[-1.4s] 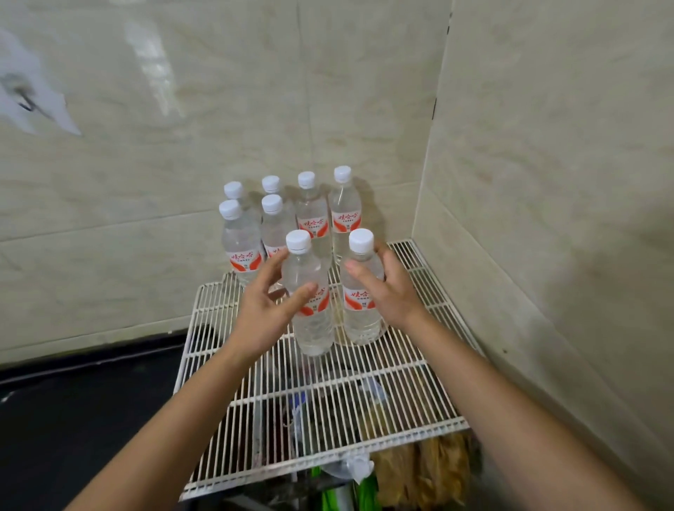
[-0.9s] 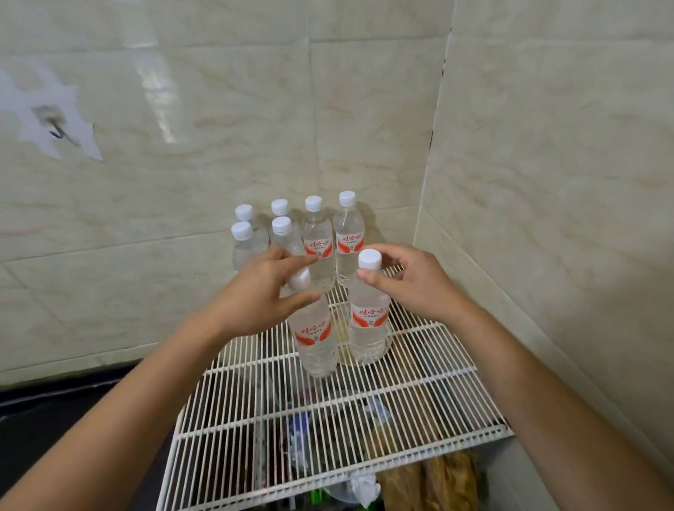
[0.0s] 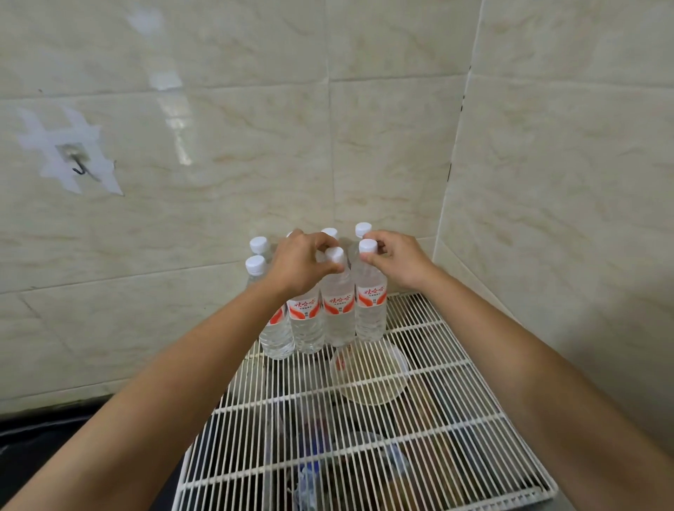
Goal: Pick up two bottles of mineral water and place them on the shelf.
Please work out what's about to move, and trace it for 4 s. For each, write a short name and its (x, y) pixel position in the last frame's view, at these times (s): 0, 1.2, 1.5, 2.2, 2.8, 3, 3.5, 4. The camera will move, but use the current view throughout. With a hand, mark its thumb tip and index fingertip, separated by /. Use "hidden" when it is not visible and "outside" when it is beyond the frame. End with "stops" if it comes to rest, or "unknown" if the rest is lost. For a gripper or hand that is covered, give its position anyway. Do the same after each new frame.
left hand: (342, 264)/(335, 243) (149, 464)/(110, 428) outside unknown
right hand: (362, 255)/(362, 242) (239, 390)/(242, 341) outside/(16, 478) unknown

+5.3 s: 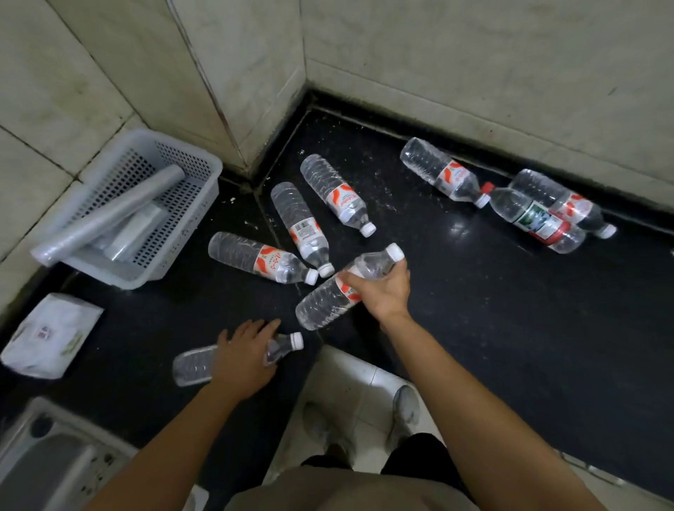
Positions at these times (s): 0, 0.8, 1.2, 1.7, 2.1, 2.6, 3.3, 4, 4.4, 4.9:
clear water bottle with white cap: (234, 359) (266, 314) (388, 314) hidden hidden hidden outside outside outside outside
clear water bottle with white cap: (348, 288) (370, 308) (575, 410) hidden hidden hidden outside outside outside outside
left hand: (277, 362)/(276, 317) (290, 317)/(265, 288) (439, 307)/(403, 275) unknown
right hand: (341, 275)/(386, 257) (352, 319)/(376, 280) (542, 406)/(595, 358) unknown

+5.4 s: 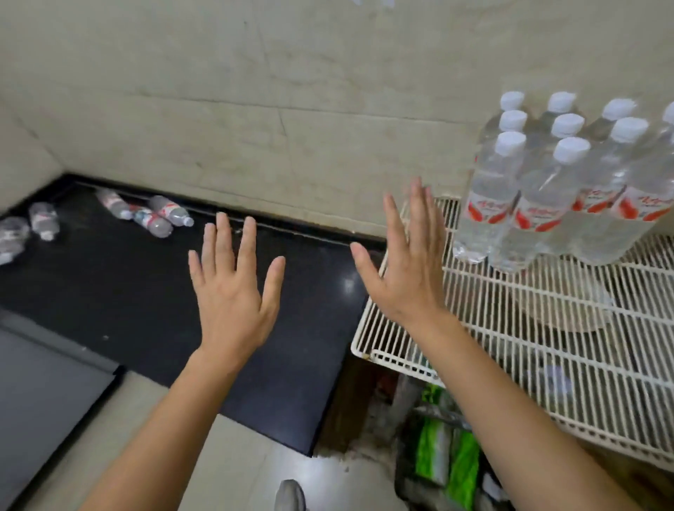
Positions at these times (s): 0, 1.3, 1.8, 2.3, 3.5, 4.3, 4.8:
clear water bottle with white cap: hidden outside outside outside outside (21, 230) outside
clear water bottle with white cap: (11, 238) (11, 238) (11, 238) (9, 237) (35, 227) (39, 240) outside
left hand: (275, 260)/(246, 224) outside outside outside (5, 226)/outside (23, 233)/(29, 220) outside/(1, 216)
right hand: (360, 240)/(392, 192) (1, 210)/(18, 182) outside/(3, 208) outside/(22, 244) (13, 217)/(38, 212) (14, 231)/(51, 236) outside/(4, 273)

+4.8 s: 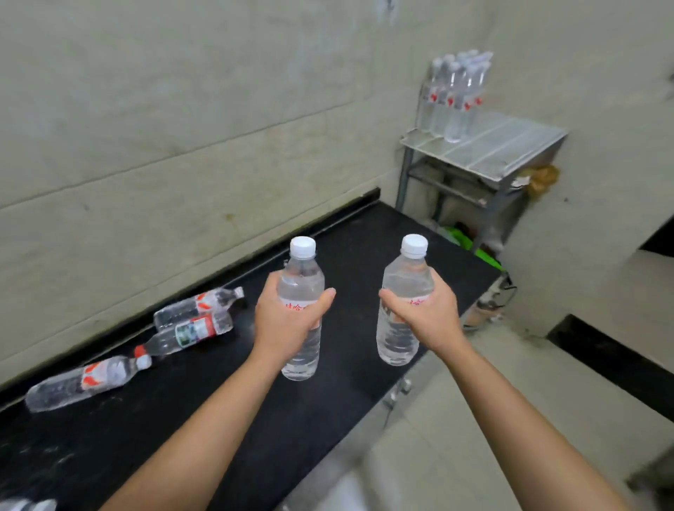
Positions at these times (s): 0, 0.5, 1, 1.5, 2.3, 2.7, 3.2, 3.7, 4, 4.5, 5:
clear water bottle with white cap: (301, 310) (558, 240) (560, 142) (534, 99) (514, 93) (524, 87) (515, 78) (499, 84) (499, 85) (499, 85) hidden
clear water bottle with white cap: (403, 301) outside (634, 153) (581, 97) (526, 87) (539, 78) (518, 78) (509, 80) (510, 79) (510, 79) hidden
left hand: (332, 292)/(305, 280) (605, 229)/(562, 215) (586, 117)/(556, 124) (549, 84)/(533, 83) (527, 81)/(501, 82) (522, 70)/(512, 65) (512, 59)/(504, 57) (496, 66)/(486, 63) (500, 58)/(482, 56) (500, 99)/(481, 90) (506, 186)/(488, 185)
right hand: (380, 294)/(399, 280) outside/(665, 238) (637, 124)/(623, 145) (578, 78)/(575, 92) (525, 78)/(513, 83) (531, 58)/(521, 59) (509, 55)/(501, 58) (499, 59)/(492, 60) (506, 53)/(497, 51) (498, 86)/(487, 67) (477, 160)/(453, 139)

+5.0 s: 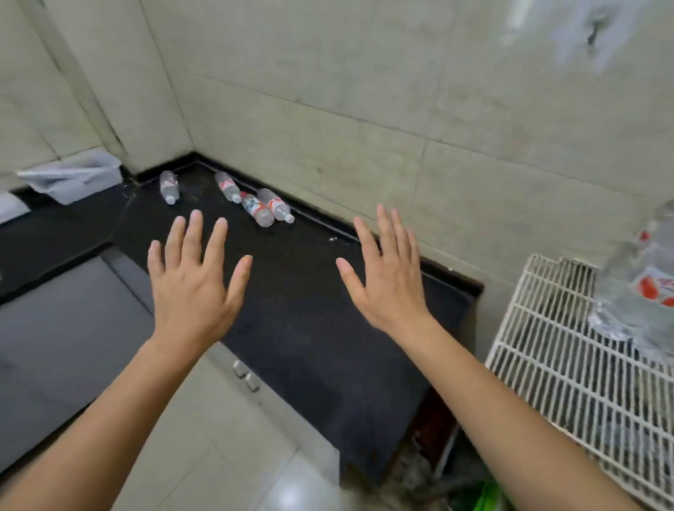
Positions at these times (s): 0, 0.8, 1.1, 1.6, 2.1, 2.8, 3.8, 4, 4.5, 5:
clear water bottle with white cap: (170, 188) (170, 188) (170, 188) (170, 188) (172, 188) (161, 204) (173, 188) (174, 187) (178, 192) (186, 188)
clear water bottle with white cap: (229, 188) (229, 188) (229, 188) (229, 188) (228, 187) (217, 211) (205, 194) (199, 193) (206, 199) (210, 200)
left hand: (241, 260)/(214, 224) (132, 191)/(122, 175) (143, 175)/(134, 158) (162, 198)/(178, 179) (170, 198)/(183, 194) (177, 210)/(182, 203) (174, 181)/(177, 178) (174, 179)/(177, 177) (175, 194)/(185, 181) (188, 187)/(194, 182)
right hand: (344, 258)/(362, 218) (188, 195)/(204, 177) (198, 180)/(212, 168) (213, 190)/(227, 179) (226, 203)/(236, 189) (212, 224)/(221, 225) (204, 192)/(211, 199) (196, 176)/(204, 184) (198, 191)/(214, 190) (205, 190)/(222, 194)

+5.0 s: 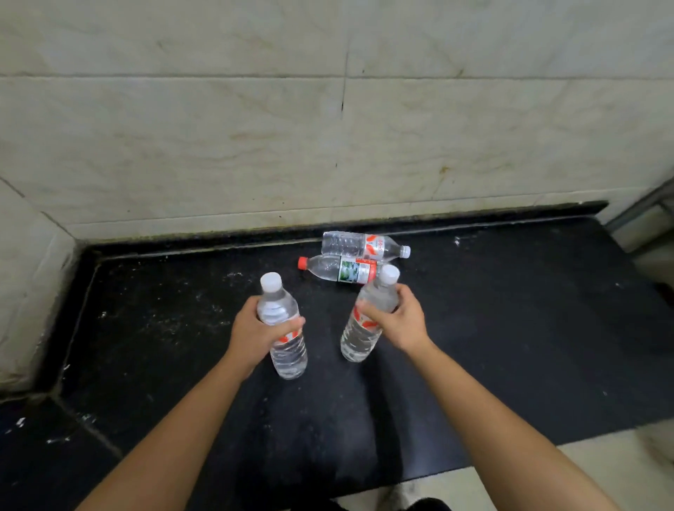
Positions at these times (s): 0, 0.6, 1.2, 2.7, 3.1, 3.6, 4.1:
clear water bottle with white cap: (282, 328) (537, 338) outside outside outside outside outside
clear water bottle with white cap: (369, 315) (622, 379) outside outside outside outside outside
left hand: (302, 326)/(282, 307) (587, 288)/(533, 284) outside outside outside outside outside
right hand: (357, 307)/(378, 292) (652, 321)/(628, 317) outside outside outside outside outside

